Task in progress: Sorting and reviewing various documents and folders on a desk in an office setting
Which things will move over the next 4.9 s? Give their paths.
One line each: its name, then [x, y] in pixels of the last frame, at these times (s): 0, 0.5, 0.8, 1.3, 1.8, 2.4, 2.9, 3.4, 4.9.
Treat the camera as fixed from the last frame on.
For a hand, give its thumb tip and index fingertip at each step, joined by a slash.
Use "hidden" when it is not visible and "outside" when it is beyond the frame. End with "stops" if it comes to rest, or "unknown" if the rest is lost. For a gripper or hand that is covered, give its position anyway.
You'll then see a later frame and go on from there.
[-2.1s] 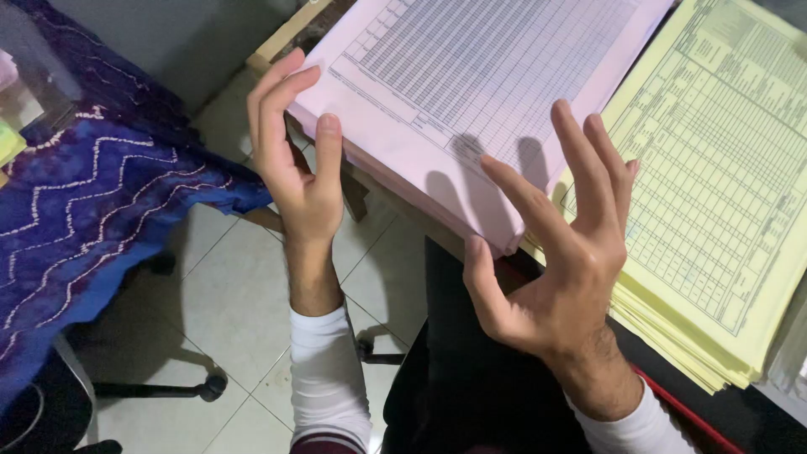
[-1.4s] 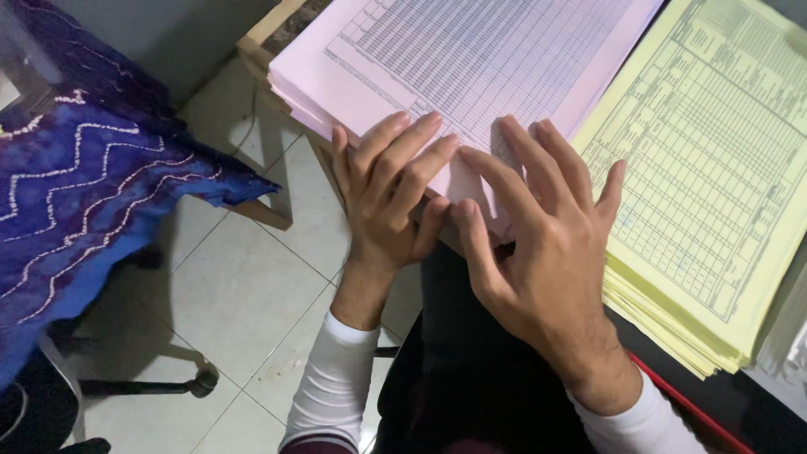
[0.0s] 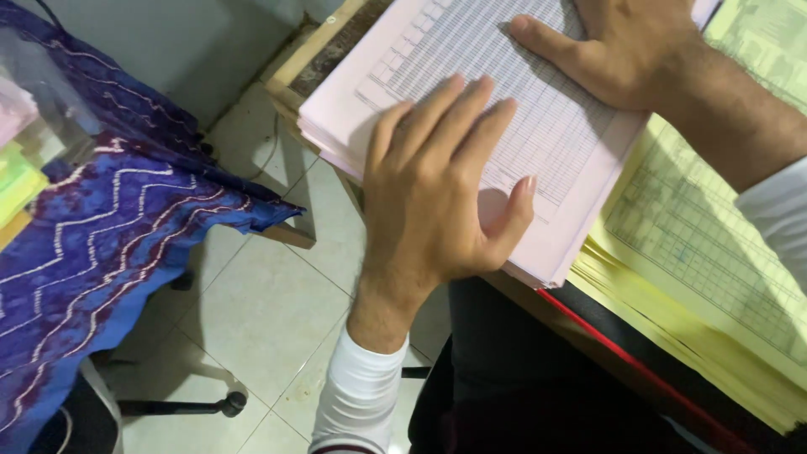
left hand: [536, 181]/[514, 105] [520, 220]/[499, 131] [526, 232]/[495, 130] [523, 217]/[514, 140] outside/[787, 316] [728, 328]/[745, 287] [690, 308]/[706, 267] unknown

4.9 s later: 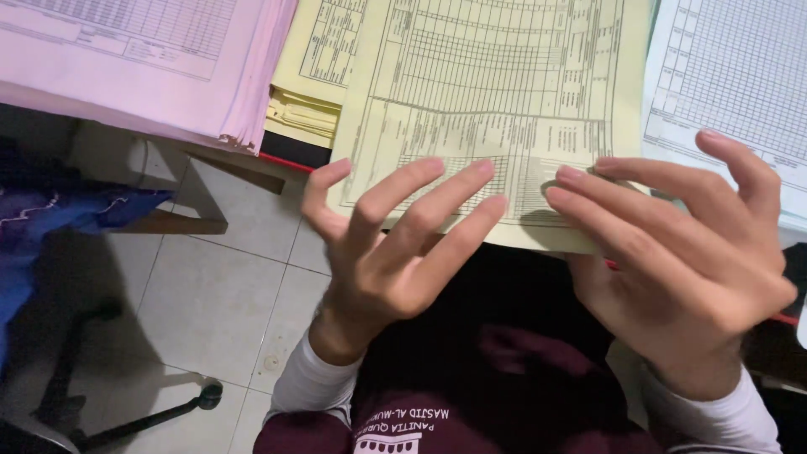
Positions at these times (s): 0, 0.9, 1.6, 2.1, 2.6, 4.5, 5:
yellow table form sheet: [498, 69] [567, 123] [553, 117] [540, 125] [459, 23] outside outside
left hand: [493, 197]/[498, 207] [419, 164]/[390, 161] [433, 118]/[483, 106] [358, 84]/[411, 30] [357, 111]/[383, 111] [418, 115]/[396, 69] [434, 100]/[403, 83]
right hand: [588, 203]/[554, 196] [694, 122]/[730, 101] [648, 315]/[639, 295] [624, 226]/[592, 205] [439, 98]/[441, 94] [445, 76]/outside [587, 228]/[554, 122]

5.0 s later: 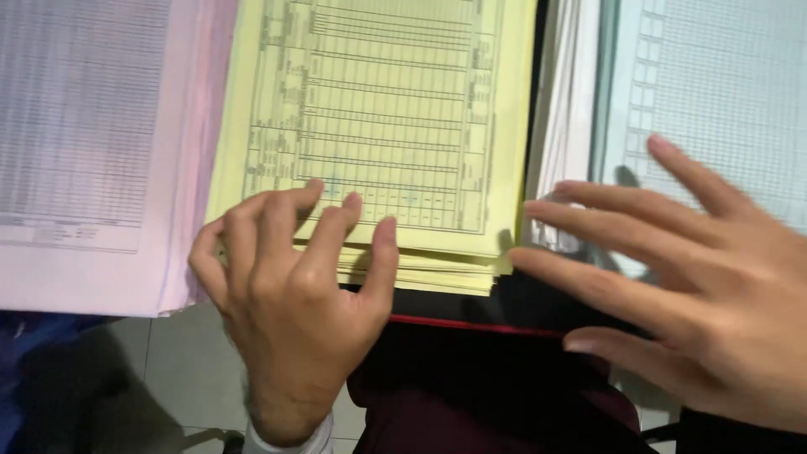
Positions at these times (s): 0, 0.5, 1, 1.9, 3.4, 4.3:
stack of light blue grid forms: [719, 88] [756, 158] [755, 160] [755, 148] stops
white delivery form sheet: hidden outside outside outside outside [505, 200]
left hand: [385, 222]/[349, 206] [608, 297]/[587, 231] [671, 315]/[643, 216] [655, 274]/[642, 223] [645, 287]/[633, 222] [369, 307]/[242, 286]
right hand: [569, 351]/[515, 255] outside unknown

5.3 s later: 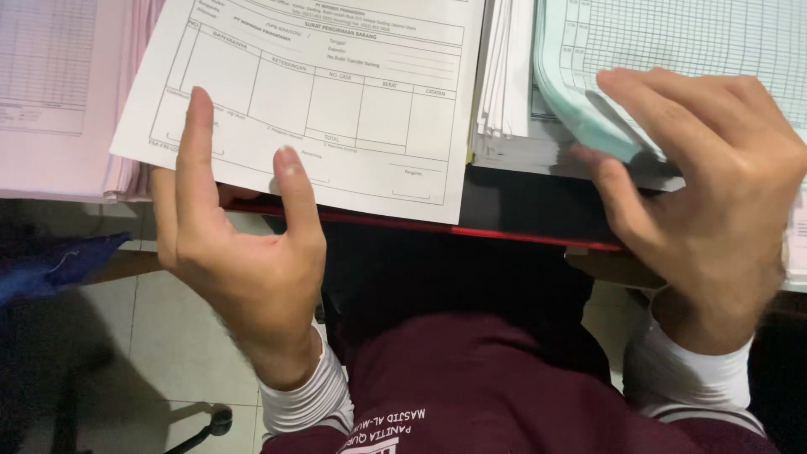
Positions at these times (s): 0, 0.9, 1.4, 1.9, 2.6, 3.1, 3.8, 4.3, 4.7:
stack of light blue grid forms: [681, 38] [712, 40] [765, 55] outside outside outside outside outside outside
white delivery form sheet: [315, 50] [350, 49] [433, 100] [476, 88] outside outside outside outside outside
left hand: [278, 154]/[197, 100] [315, 193]/[329, 168] [410, 288]/[435, 273] [513, 270]/[528, 270] [665, 188]/[671, 176] [638, 139]/[681, 96] [658, 171]/[675, 64] [628, 131]/[650, 18] [584, 118]/[582, 77]
right hand: [593, 132]/[606, 82] [717, 108]/[724, 92] [805, 41]/[799, 200] outside [721, 135]/[739, 125] outside [765, 248]/[777, 247] outside [693, 129]/[705, 117]

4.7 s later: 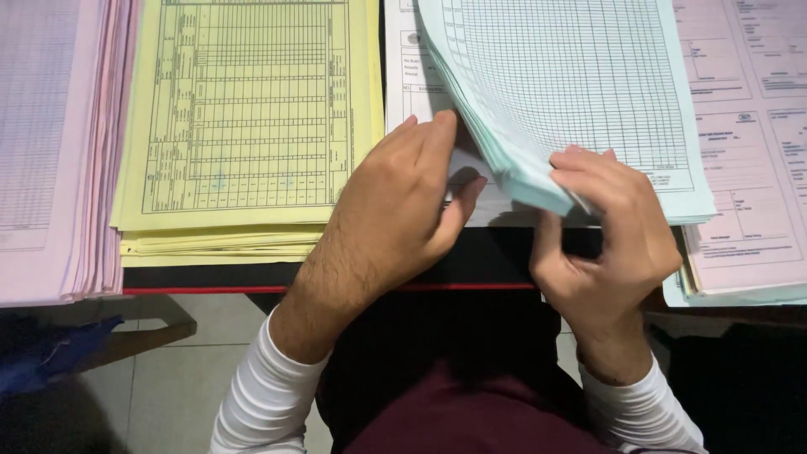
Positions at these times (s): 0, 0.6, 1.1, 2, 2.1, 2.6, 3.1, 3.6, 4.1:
stack of light blue grid forms: [567, 69] [561, 60] [571, 62] [559, 73] [558, 75] [561, 74] [597, 69] stops
pink four-panel form sheet: [750, 107] [750, 107] [750, 107] [750, 107] [750, 107] [750, 107] [750, 107] [750, 107] [762, 151]
left hand: [473, 181]/[462, 149] [482, 195]/[474, 149] [480, 200]/[452, 165] [426, 211]/[458, 130] [438, 210]/[450, 123] [482, 224]/[450, 110] [474, 209]/[455, 108] [467, 209]/[456, 115] [506, 218]/[494, 114]
right hand: [554, 183]/[557, 174] [555, 168]/[538, 170] [560, 174]/[549, 167] [546, 184]/[519, 191] [541, 189]/[515, 193] [538, 198]/[528, 189] [648, 226]/[672, 197] [695, 260]/[723, 192] [742, 236]/[766, 186]

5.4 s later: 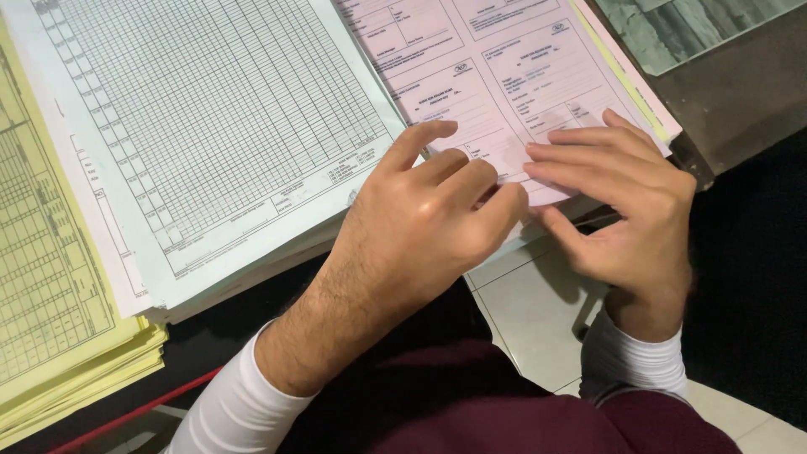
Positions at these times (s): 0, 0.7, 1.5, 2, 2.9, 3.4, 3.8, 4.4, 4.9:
pink four-panel form sheet: [479, 57] [474, 65] [448, 106] [68, 215] outside outside outside outside outside
left hand: [479, 172]/[472, 219] [512, 194]/[527, 183] [367, 278]/[395, 268] outside outside outside outside outside outside
right hand: [527, 194]/[529, 173] [595, 180]/[552, 169] [607, 265]/[571, 200] [319, 347]/[307, 282] outside outside outside outside outside

